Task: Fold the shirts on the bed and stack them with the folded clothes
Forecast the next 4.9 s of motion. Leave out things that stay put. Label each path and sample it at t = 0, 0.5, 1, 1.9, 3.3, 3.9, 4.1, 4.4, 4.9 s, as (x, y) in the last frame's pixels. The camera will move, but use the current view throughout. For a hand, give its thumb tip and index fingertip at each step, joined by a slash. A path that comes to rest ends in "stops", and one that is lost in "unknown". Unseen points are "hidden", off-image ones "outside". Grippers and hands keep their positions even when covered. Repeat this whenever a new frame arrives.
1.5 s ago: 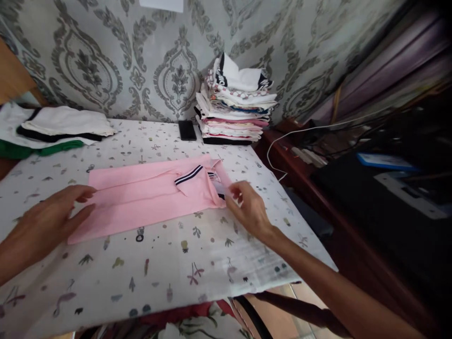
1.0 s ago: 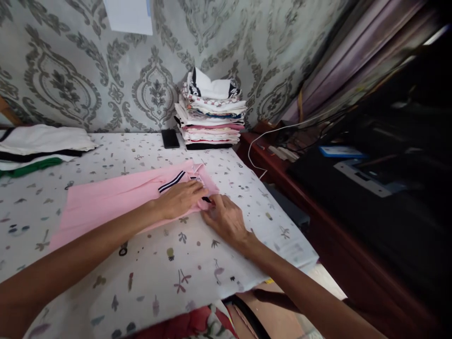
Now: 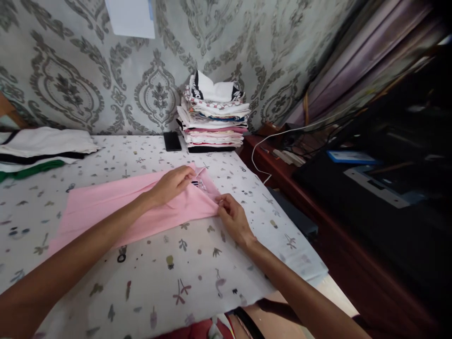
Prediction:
pink polo shirt with striped trim: (138, 205) (137, 207) (137, 207) (144, 206) (145, 206) (148, 205) (145, 204) (141, 210) (140, 204)
left hand: (189, 178)/(194, 179) (134, 221)/(144, 217) (91, 213)/(100, 204) (53, 197)/(66, 196) (64, 238)/(61, 237) (89, 199)/(98, 199) (70, 234)/(57, 240) (52, 246)/(47, 247) (93, 233)/(104, 210)
right hand: (219, 207)/(215, 202) (193, 188)/(190, 180) (185, 178)/(182, 176) (151, 188)/(148, 183) (109, 232)/(104, 217) (153, 185)/(150, 184) (124, 217)/(115, 215) (100, 258)/(102, 262) (97, 261)/(92, 242)

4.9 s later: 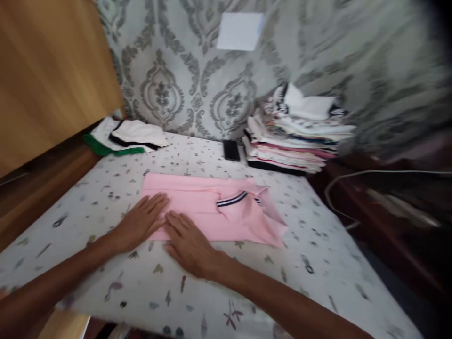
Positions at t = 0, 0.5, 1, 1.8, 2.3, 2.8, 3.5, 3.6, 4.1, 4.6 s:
pink polo shirt with striped trim: (208, 207) (208, 207) (208, 207) (210, 208) (227, 211) (230, 209) (228, 207) (227, 207) (250, 208) (254, 215)
left hand: (164, 218)/(172, 200) (225, 209)/(230, 192) (252, 200)/(252, 184) (155, 177)/(151, 174) (195, 168)/(197, 161) (220, 172)/(212, 172) (191, 177)/(191, 170) (188, 179)/(186, 175) (225, 161)/(222, 154) (266, 181)/(264, 180)
right hand: (165, 244)/(162, 225) (291, 219)/(284, 209) (256, 218)/(249, 204) (138, 233)/(131, 227) (199, 229)/(189, 220) (221, 235)/(212, 229) (195, 241)/(193, 233) (198, 238)/(193, 233) (241, 238)/(238, 236) (285, 243)/(285, 242)

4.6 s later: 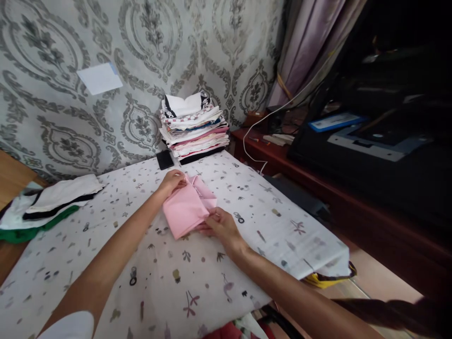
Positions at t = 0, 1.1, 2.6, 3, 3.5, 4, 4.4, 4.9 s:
pink polo shirt with striped trim: (189, 206) (185, 206) (185, 206) (183, 207) (179, 202) (183, 204) (185, 204) (185, 209)
left hand: (185, 175)/(183, 175) (179, 177)/(182, 171) (180, 233)/(179, 235) (163, 242)/(168, 250) (157, 188)/(159, 187) (156, 188)/(155, 191) (174, 207)/(173, 193) (163, 205)/(165, 207)
right hand: (202, 217)/(206, 215) (186, 231)/(179, 224) (184, 205)/(181, 200) (198, 220)/(193, 224) (174, 240)/(167, 238) (174, 248)/(165, 246) (176, 230)/(170, 226) (200, 188)/(204, 180)

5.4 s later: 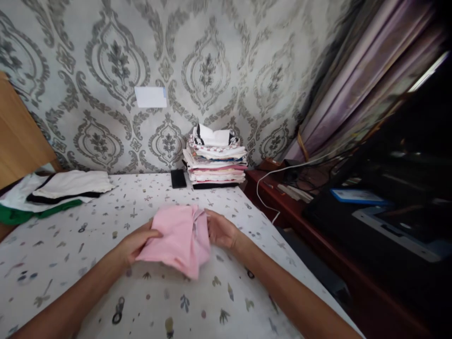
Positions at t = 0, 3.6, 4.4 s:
pink polo shirt with striped trim: (177, 238) (215, 141) (215, 141)
white T-shirt with black logo: (73, 183) (100, 221) (127, 272)
left hand: (165, 238)/(167, 219) (107, 189)/(111, 194) (60, 221)/(68, 218)
right hand: (202, 211)/(196, 220) (152, 218)/(158, 218) (196, 223)/(200, 224)

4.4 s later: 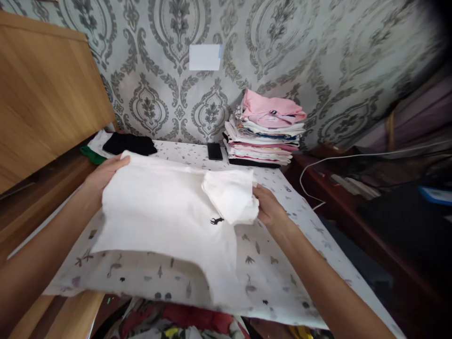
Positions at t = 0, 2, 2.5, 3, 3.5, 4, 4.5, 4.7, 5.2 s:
white T-shirt with black logo: (180, 209) (188, 201) (188, 205) (188, 205) (188, 205) (185, 200) stops
right hand: (240, 187)/(241, 189) (239, 223)/(244, 228) (249, 241)/(244, 235) (217, 228)/(213, 211) (217, 183)/(212, 184) (205, 144)/(206, 144) (192, 173)/(190, 165) (215, 171)/(215, 165) (213, 186)/(212, 178)

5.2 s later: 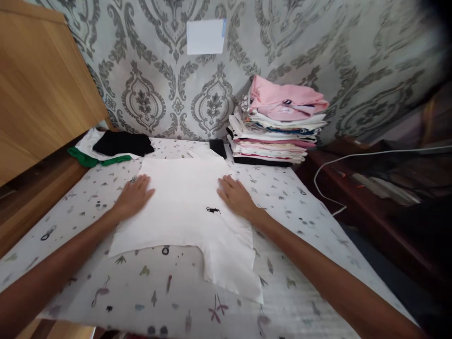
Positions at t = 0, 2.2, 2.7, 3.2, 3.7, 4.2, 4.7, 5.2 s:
white T-shirt with black logo: (185, 205) (181, 214) (182, 204) (180, 212) (182, 213) stops
left hand: (156, 190)/(153, 178) (159, 161)/(161, 158) (153, 159)/(154, 161) (151, 170)/(155, 172) (146, 169)/(150, 172) (143, 156)/(145, 159) (152, 164)/(151, 159) (162, 173)/(157, 163)
right hand: (216, 190)/(215, 180) (201, 148)/(202, 145) (224, 146)/(222, 146) (228, 184)/(221, 185) (224, 190)/(223, 191) (215, 168)/(210, 163) (206, 171)/(210, 161) (204, 173)/(213, 163)

